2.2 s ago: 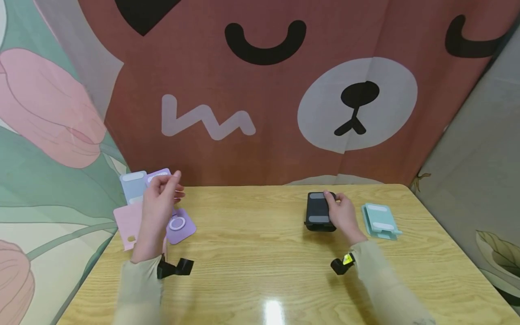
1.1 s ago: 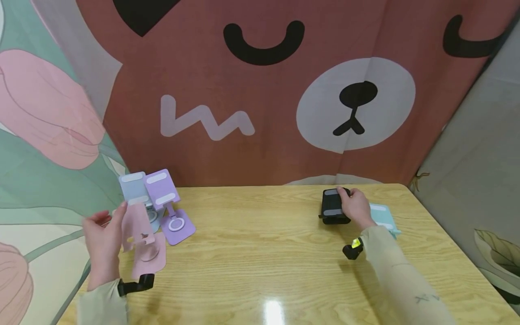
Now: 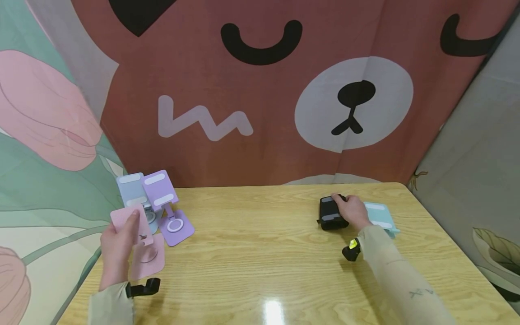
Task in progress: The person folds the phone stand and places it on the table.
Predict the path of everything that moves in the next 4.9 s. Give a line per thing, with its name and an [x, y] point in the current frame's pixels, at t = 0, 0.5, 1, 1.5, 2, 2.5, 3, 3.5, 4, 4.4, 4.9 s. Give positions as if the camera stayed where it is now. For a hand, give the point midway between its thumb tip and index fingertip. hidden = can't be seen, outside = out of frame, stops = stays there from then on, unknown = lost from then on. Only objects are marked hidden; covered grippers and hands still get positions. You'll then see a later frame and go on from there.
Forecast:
pink phone stand: [141, 239] [142, 239] [144, 239] [145, 238] [146, 237] [151, 237] [144, 236] [150, 232] [176, 230] [194, 225] [217, 208]
left hand: [130, 218] [131, 218] [130, 217] [131, 216] [132, 215] [138, 213] [130, 211] [140, 203] [169, 200] [189, 194] [212, 180]
right hand: [341, 199] [340, 210] [341, 213] [340, 213] [341, 212] [341, 212] [340, 214] [343, 205] [338, 195] [332, 194] [319, 193]

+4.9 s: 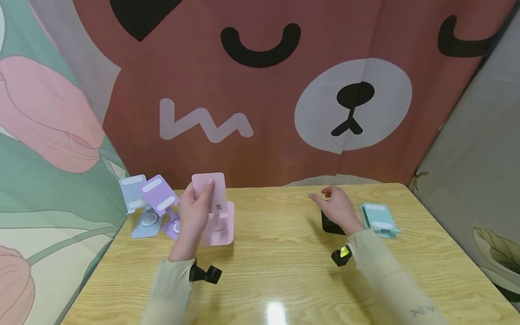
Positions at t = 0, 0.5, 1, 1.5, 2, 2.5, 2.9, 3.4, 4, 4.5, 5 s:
pink phone stand: [216, 209] [238, 197] [262, 195] [270, 197] [273, 196] [278, 198] stops
left hand: [212, 181] [235, 170] [260, 167] [267, 170] [268, 173] [274, 177] [276, 180] [281, 188] [279, 188] [271, 186] [273, 188]
right hand: [319, 193] [293, 198] [277, 199] [277, 201] [281, 201] [286, 197] [287, 194] [289, 193] [290, 196] [290, 191] [291, 188]

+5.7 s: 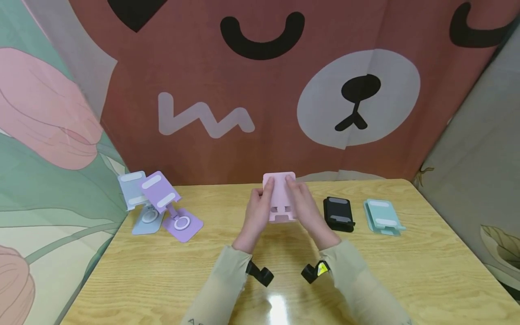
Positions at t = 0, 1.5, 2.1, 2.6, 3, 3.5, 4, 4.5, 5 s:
pink phone stand: [280, 197] [281, 198] [281, 200] [281, 201] [282, 200] [282, 201] [282, 203] stops
left hand: [273, 186] [275, 190] [275, 190] [276, 190] [276, 190] [276, 191] [277, 193] stops
right hand: [292, 180] [291, 184] [290, 185] [290, 186] [291, 187] [291, 188] [290, 190] stops

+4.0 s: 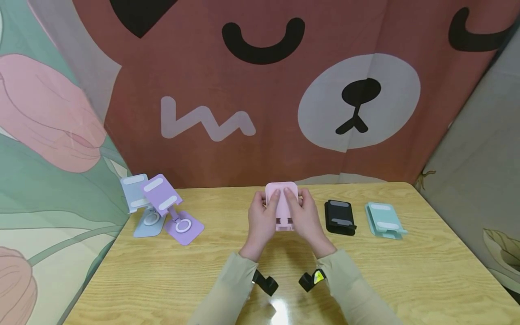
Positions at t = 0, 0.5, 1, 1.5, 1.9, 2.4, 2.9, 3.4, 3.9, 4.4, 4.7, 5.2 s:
pink phone stand: [283, 206] [283, 207] [284, 209] [284, 208] [288, 210] [290, 213] [293, 214] [295, 216] stops
left hand: [278, 195] [278, 197] [279, 198] [280, 197] [267, 189] [245, 183] [208, 176] [171, 176] [149, 185] [155, 194] [162, 196] [157, 197]
right hand: [291, 192] [291, 194] [291, 195] [292, 195] [294, 196] [298, 199] [300, 202] [304, 204] [304, 206] [304, 208] [305, 206] [305, 212]

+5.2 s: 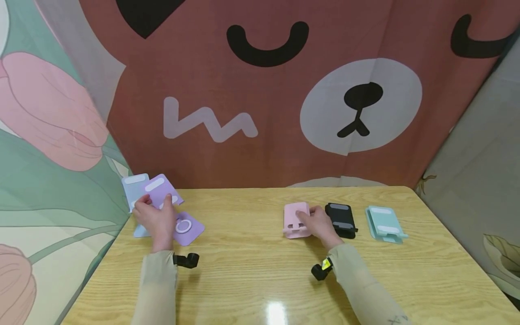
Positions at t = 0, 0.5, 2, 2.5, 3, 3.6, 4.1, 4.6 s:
purple phone stand: [175, 209] [176, 212] [174, 213] [179, 209] [189, 204] [205, 198] [220, 196] [234, 198]
left hand: [158, 197] [155, 197] [147, 194] [154, 185] [166, 176] [184, 171] [204, 167] [220, 168]
right hand: [306, 214] [306, 216] [304, 216] [305, 216] [305, 215] [298, 203] [285, 203] [276, 204]

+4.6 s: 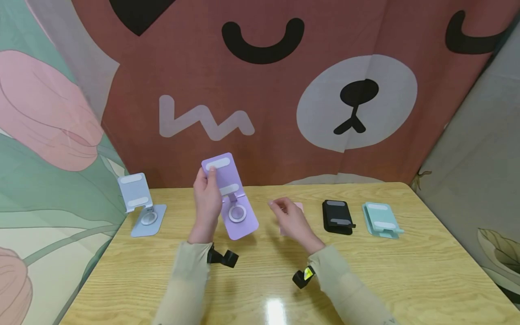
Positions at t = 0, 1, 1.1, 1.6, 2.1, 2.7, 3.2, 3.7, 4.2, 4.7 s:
purple phone stand: [230, 195] [255, 199] [256, 200] [260, 201] [265, 202] [267, 201] [274, 204] [275, 203] [276, 206] [272, 198]
left hand: [217, 166] [243, 168] [244, 168] [250, 172] [255, 177] [256, 179] [265, 189] [264, 192] [266, 193] [258, 185]
right hand: [273, 202] [270, 212] [270, 211] [274, 211] [280, 210] [283, 207] [286, 203] [284, 200] [282, 203] [283, 193]

